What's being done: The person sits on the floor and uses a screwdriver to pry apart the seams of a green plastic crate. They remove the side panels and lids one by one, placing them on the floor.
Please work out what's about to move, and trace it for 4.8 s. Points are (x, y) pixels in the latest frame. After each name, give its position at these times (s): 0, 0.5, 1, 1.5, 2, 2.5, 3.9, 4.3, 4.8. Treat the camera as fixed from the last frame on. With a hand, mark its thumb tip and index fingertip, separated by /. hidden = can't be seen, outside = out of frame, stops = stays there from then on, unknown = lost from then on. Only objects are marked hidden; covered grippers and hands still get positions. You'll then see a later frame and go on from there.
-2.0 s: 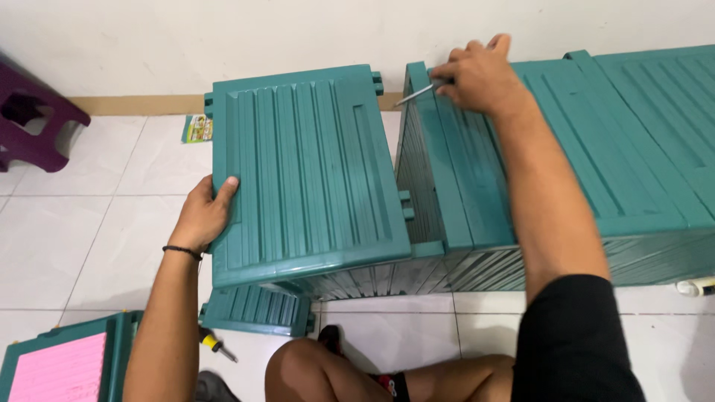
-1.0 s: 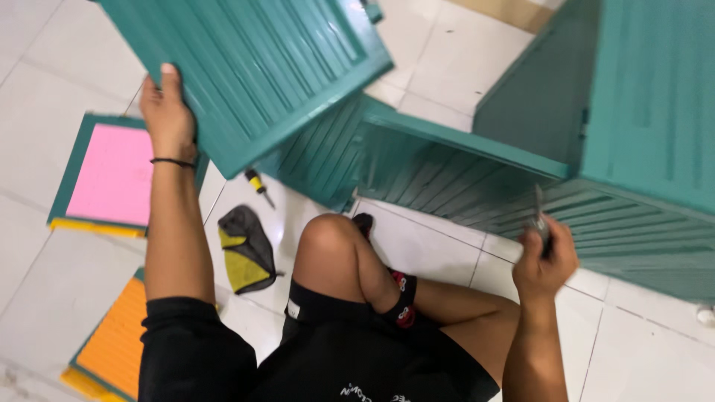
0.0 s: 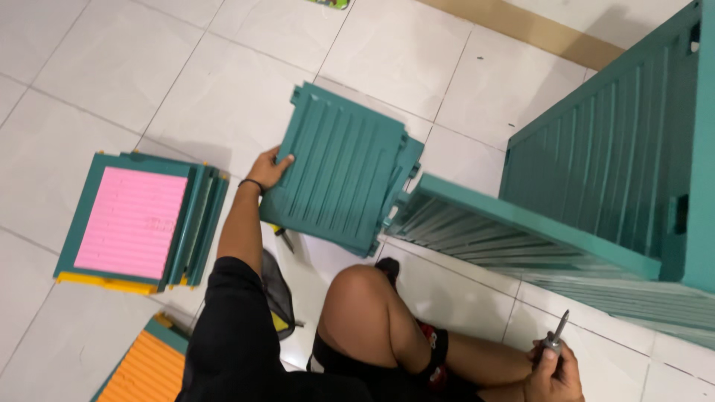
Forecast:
green ribbed crate panel: (333, 168) (343, 181) (344, 175) (344, 175) (334, 184) (275, 175) (372, 288) stops
green ribbed crate side panel: (508, 232) (508, 232) (508, 232) (508, 232) (508, 232) (508, 232) (449, 251) (448, 243) (444, 240)
gray-handled screwdriver: (554, 339) (536, 332) (522, 342) (534, 367) (542, 364) (549, 355) (561, 350) (569, 357) (587, 361)
yellow and black screwdriver: (281, 234) (281, 234) (261, 221) (223, 280) (229, 302) stops
gray and yellow cloth: (278, 299) (278, 299) (278, 299) (262, 346) (314, 396) stops
green ribbed crate panel: (402, 173) hidden hidden hidden hidden (342, 202) (458, 351) stops
left hand: (292, 157)/(288, 147) (296, 171)/(278, 164) (271, 248)/(259, 220) (242, 300)/(213, 283) (367, 271)/(376, 242) (328, 255)/(324, 219) (583, 297)/(595, 266) (577, 305)/(587, 276) (569, 307)/(577, 274)
right hand: (551, 349)/(551, 338) (534, 344)/(535, 333) (522, 351)/(521, 337) (534, 373)/(533, 360) (533, 372)/(538, 359) (541, 366)/(547, 354) (549, 363)/(568, 339) (557, 366)/(581, 344) (575, 371)/(599, 343)

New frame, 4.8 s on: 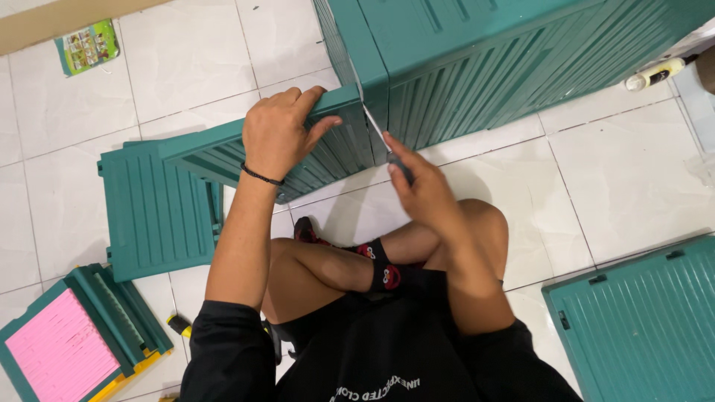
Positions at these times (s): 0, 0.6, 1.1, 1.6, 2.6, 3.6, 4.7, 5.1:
green ribbed crate side panel: (290, 151) (282, 146) (286, 146) (277, 139) (280, 140) (280, 136) (276, 135) (272, 134)
gray-handled screwdriver: (391, 154) (367, 144) (391, 136) (386, 126) (370, 166) (383, 157) (385, 148) (369, 174)
left hand: (340, 122)/(320, 91) (335, 119)/(311, 93) (336, 119)/(314, 92) (325, 116)/(301, 89) (335, 119)/(299, 102) (331, 125)/(288, 104) (332, 131)/(291, 104) (330, 125)/(290, 104)
right hand: (390, 168)/(388, 134) (360, 175)/(369, 137) (392, 163)/(385, 121) (390, 148)/(369, 112) (365, 176)/(373, 148) (380, 168)/(375, 137) (383, 159)/(376, 139) (364, 183)/(370, 166)

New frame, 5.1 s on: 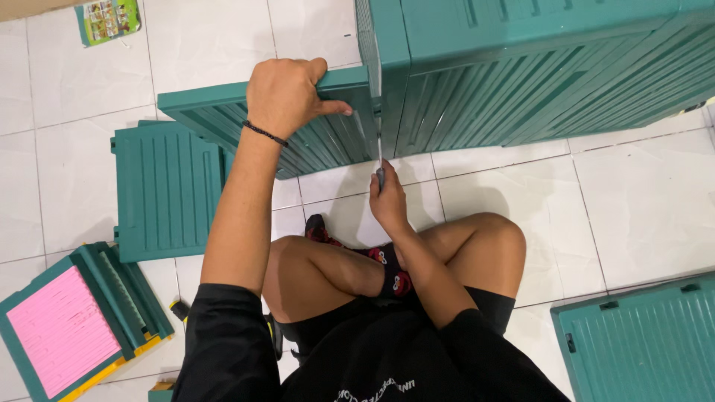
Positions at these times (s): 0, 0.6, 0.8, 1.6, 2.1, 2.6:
green ribbed crate side panel: (285, 121) (287, 121) (287, 123) (276, 128) (264, 154) (261, 190)
gray-handled screwdriver: (380, 168) (381, 160) (381, 164) (391, 178) (406, 185) (401, 193)
left hand: (347, 115)/(307, 91) (348, 116)/(307, 91) (348, 117)/(306, 90) (342, 128)/(304, 100) (340, 152)/(319, 134) (310, 208)/(304, 200)
right hand: (374, 177)/(382, 160) (375, 174)/(385, 162) (378, 171)/(385, 162) (388, 185)/(390, 175) (401, 194)/(406, 180) (396, 203)/(404, 185)

